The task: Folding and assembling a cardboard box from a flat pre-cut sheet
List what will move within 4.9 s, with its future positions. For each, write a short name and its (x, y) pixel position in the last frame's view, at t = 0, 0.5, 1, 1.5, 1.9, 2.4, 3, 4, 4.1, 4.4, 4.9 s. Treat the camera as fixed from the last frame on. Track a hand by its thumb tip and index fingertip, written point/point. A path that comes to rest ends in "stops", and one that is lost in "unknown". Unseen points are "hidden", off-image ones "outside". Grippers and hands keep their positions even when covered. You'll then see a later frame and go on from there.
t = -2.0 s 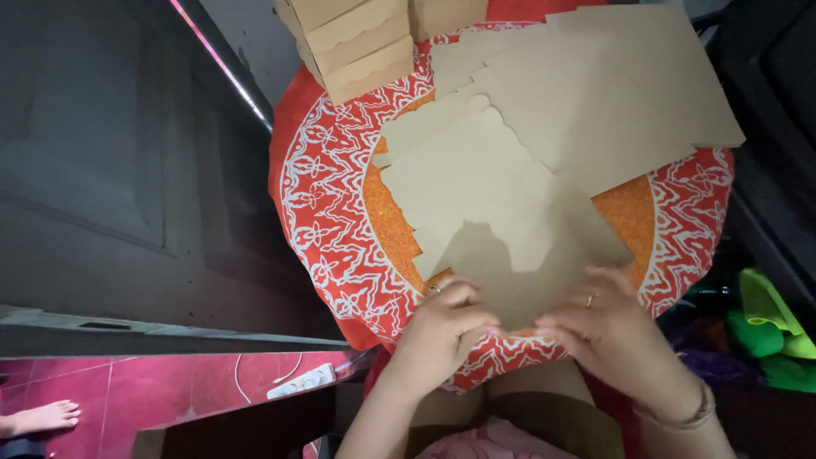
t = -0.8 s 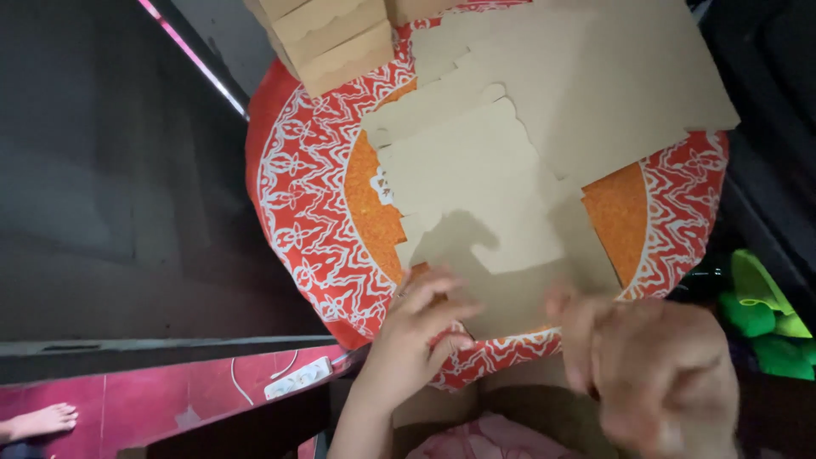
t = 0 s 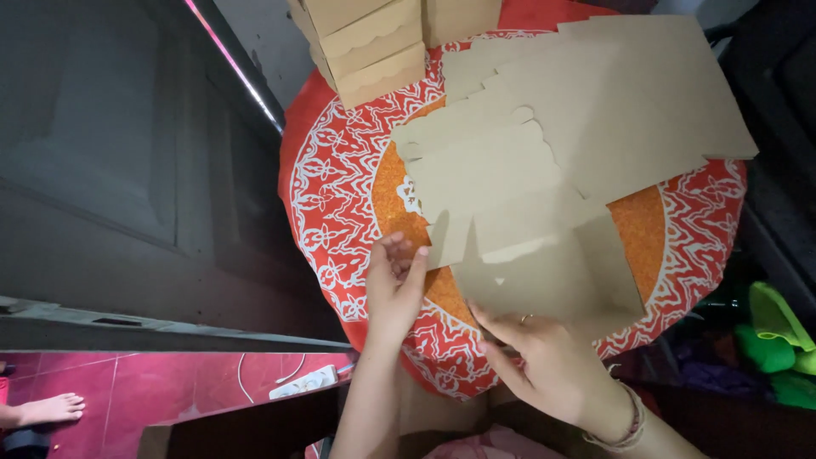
brown cardboard box with scalloped lid: (510, 227) (505, 229) (501, 234) (504, 232) (508, 231) (505, 232) (511, 254) (512, 238) stops
left hand: (422, 249)/(406, 236) (454, 265)/(445, 241) (454, 278)/(459, 250) (475, 267)/(464, 256) (474, 270)/(460, 255) (483, 278)/(462, 250) (463, 284)/(442, 265) (456, 281)/(446, 278) (452, 285)/(443, 278) (447, 302)/(437, 281) (456, 285)/(439, 270)
right hand: (483, 345)/(466, 303) (479, 345)/(457, 311) (554, 215)/(530, 194) (548, 186)/(552, 190) (565, 163)/(557, 190) (519, 185)/(532, 211) (431, 231)/(427, 216) (482, 284)/(478, 290) stops

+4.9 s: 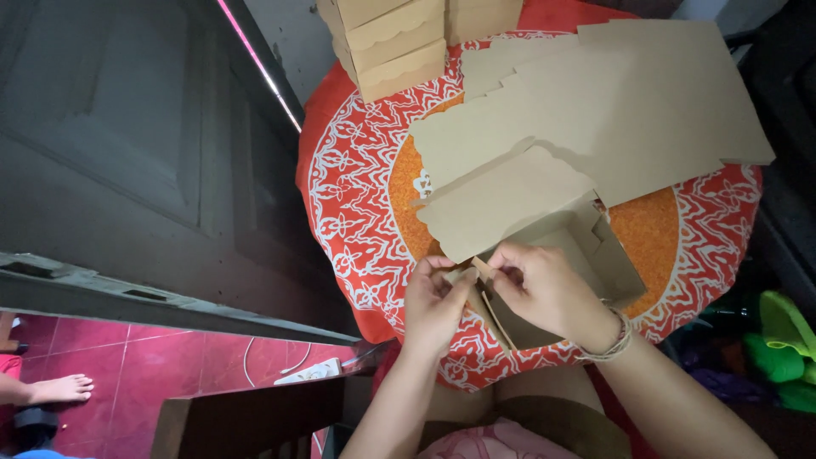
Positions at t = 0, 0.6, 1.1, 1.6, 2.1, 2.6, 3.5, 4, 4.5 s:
left hand: (470, 277)/(453, 262) (478, 275)/(457, 255) (481, 272)/(461, 248) (475, 275)/(447, 255) (472, 272)/(443, 258) (475, 273)/(442, 262) (463, 270)/(454, 276) (467, 272)/(473, 278) (474, 289)/(470, 295)
right hand: (494, 274)/(496, 280) (497, 274)/(479, 267) (492, 275)/(474, 262) (490, 274)/(474, 263) (486, 275)/(470, 267) (486, 269)/(475, 268) (482, 267)/(477, 273) (483, 275)/(476, 273) (481, 282)/(477, 282)

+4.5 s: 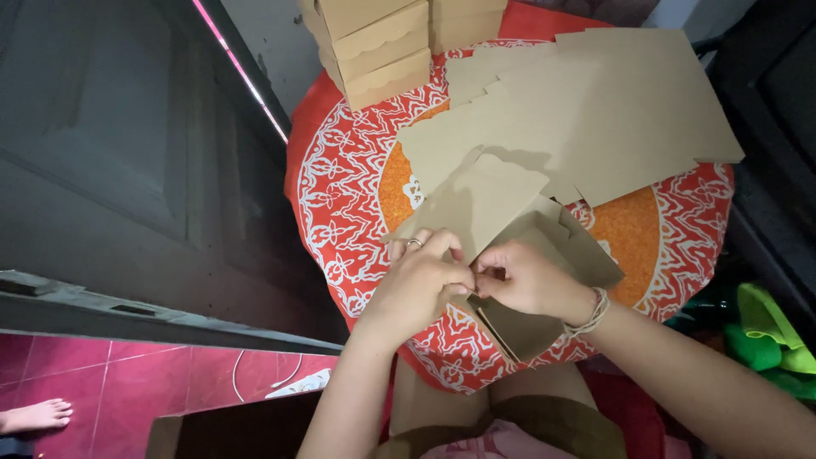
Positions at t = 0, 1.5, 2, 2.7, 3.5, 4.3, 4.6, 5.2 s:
brown cardboard box with scalloped lid: (506, 232) (477, 243) (465, 239) (464, 254) (463, 256) (463, 264) stops
left hand: (465, 293)/(462, 298) (432, 254)/(438, 237) (533, 237)/(529, 249) (507, 261)/(508, 257) (539, 247)/(520, 263) (506, 260)/(511, 262) (509, 271)/(509, 268) (509, 266)/(511, 270)
right hand: (472, 285)/(468, 285) (542, 270)/(543, 245) (544, 275)/(546, 243) (543, 264)/(541, 253) (542, 271)/(531, 271) (528, 270)/(543, 293) (523, 273)/(539, 292) (538, 271)/(540, 285)

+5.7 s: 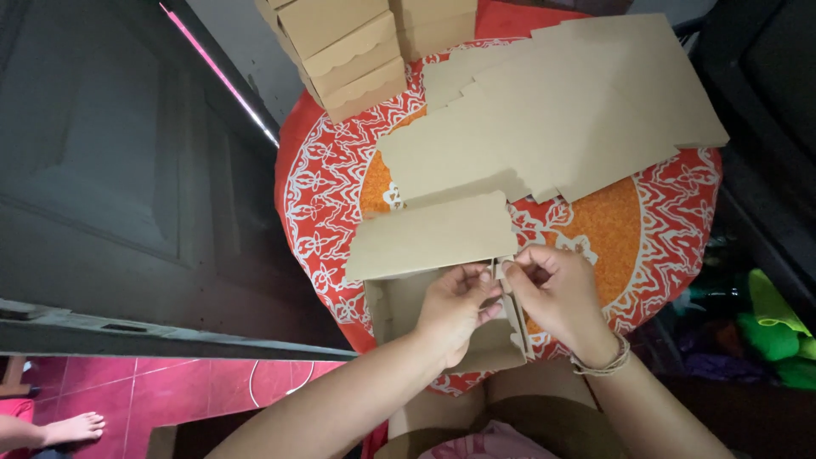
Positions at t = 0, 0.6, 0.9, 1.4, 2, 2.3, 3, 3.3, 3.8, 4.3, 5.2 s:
brown cardboard box with scalloped lid: (439, 269) (438, 270) (436, 269) (437, 267) (471, 229) (485, 231) (442, 230) (443, 226) (438, 224) (430, 221) (432, 229)
left hand: (490, 273)/(492, 269) (485, 270)/(493, 275) (481, 267)/(495, 275) (498, 272)/(495, 266) (469, 302)/(477, 297) (478, 292)/(479, 291) (423, 282)/(423, 274) (456, 285)/(458, 280) (457, 283)/(468, 280) (473, 283)/(481, 285) (438, 285)/(446, 285)
right hand: (511, 267)/(509, 283) (493, 285)/(504, 277) (500, 277)/(507, 284) (504, 279)/(497, 261) (526, 285)/(517, 257) (502, 315)/(490, 279) (518, 313)/(507, 282) (518, 290)/(511, 287) (510, 295)/(520, 264) (511, 291)/(523, 270) (522, 287)/(524, 297)

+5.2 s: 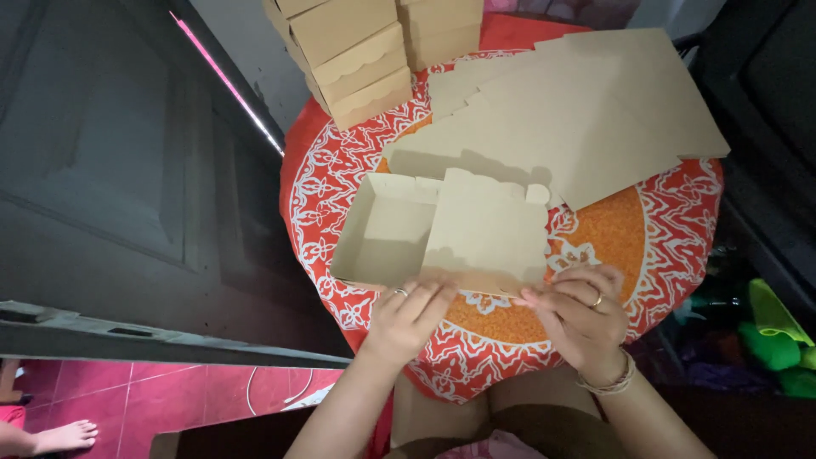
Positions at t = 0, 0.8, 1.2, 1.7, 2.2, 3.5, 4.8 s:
brown cardboard box with scalloped lid: (439, 235) (448, 244) (442, 264) (446, 266) (446, 264) (421, 255) (412, 256)
left hand: (444, 290)/(452, 290) (466, 329)/(446, 290) (507, 246)/(525, 190) (512, 226)/(510, 225) (519, 228)/(519, 220) (405, 328)/(389, 310) (434, 327)/(448, 316)
right hand: (527, 292)/(529, 303) (558, 239)/(557, 231) (536, 249)/(551, 229) (540, 249)/(555, 237) (533, 281)/(550, 242) (517, 273)/(532, 287) (479, 309)/(474, 316)

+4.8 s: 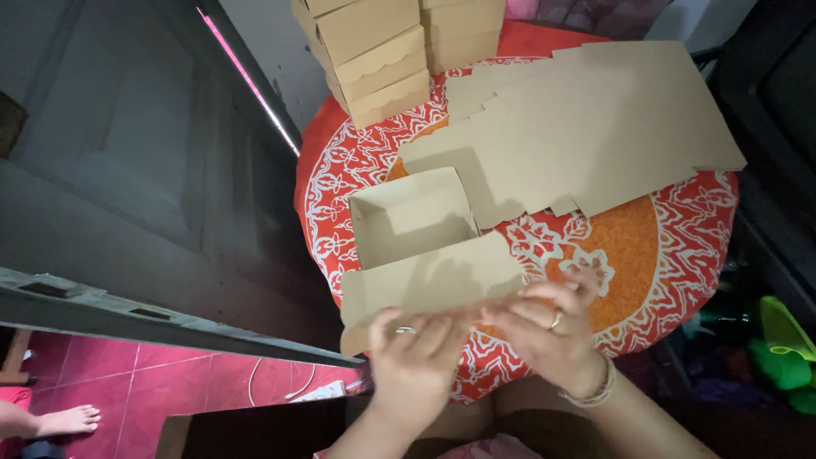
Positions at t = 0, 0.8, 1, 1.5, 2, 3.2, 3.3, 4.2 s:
brown cardboard box with scalloped lid: (427, 252) (440, 251) (436, 263) (434, 263) (434, 270) (441, 271) (458, 269) (469, 280)
left hand: (447, 322)/(461, 313) (406, 330)/(391, 305) (386, 345)/(398, 301) (418, 349)/(390, 330) (401, 354)/(413, 350) (404, 345)/(419, 354) (411, 354)/(411, 355) (486, 361)/(511, 358)
right hand: (491, 307)/(486, 314) (495, 305)/(502, 304) (505, 310)/(513, 257) (518, 311)/(526, 291) (531, 316)/(518, 308) (529, 306)/(519, 318) (554, 302)/(545, 303) (589, 277)/(596, 243)

